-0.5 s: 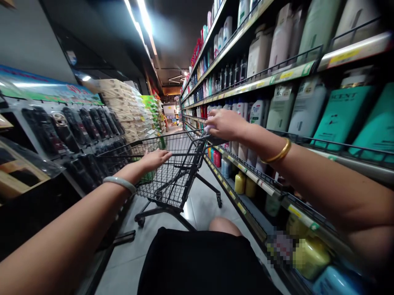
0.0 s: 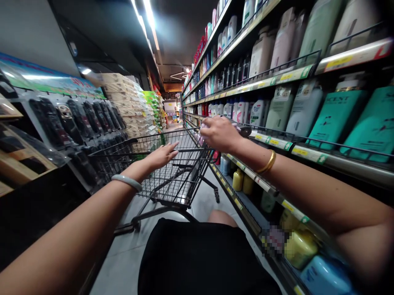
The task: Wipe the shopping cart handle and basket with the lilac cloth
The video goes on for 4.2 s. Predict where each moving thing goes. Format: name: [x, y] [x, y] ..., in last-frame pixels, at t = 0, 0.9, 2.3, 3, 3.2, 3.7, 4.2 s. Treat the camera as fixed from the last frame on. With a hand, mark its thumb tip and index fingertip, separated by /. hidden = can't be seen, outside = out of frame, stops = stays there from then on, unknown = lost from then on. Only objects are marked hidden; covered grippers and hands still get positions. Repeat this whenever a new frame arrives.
black wire shopping cart: [165, 170] [170, 167] [172, 161] [174, 159] [174, 159] [175, 158] [169, 162]
lilac cloth: [204, 129] [209, 142] [210, 139] [209, 147] [207, 145] [209, 144] [203, 146]
left hand: [177, 152]/[178, 143] [166, 153]/[158, 162] [185, 149]/[184, 150] [185, 149]/[185, 149] [186, 148]/[186, 149] [175, 150]/[177, 146] [177, 149]/[177, 154]
right hand: [202, 136]/[203, 136] [204, 148]/[204, 144] [210, 146]/[206, 144] [207, 151]/[209, 142] [207, 151]/[209, 143] [209, 147]/[210, 141] [204, 148]/[203, 143]

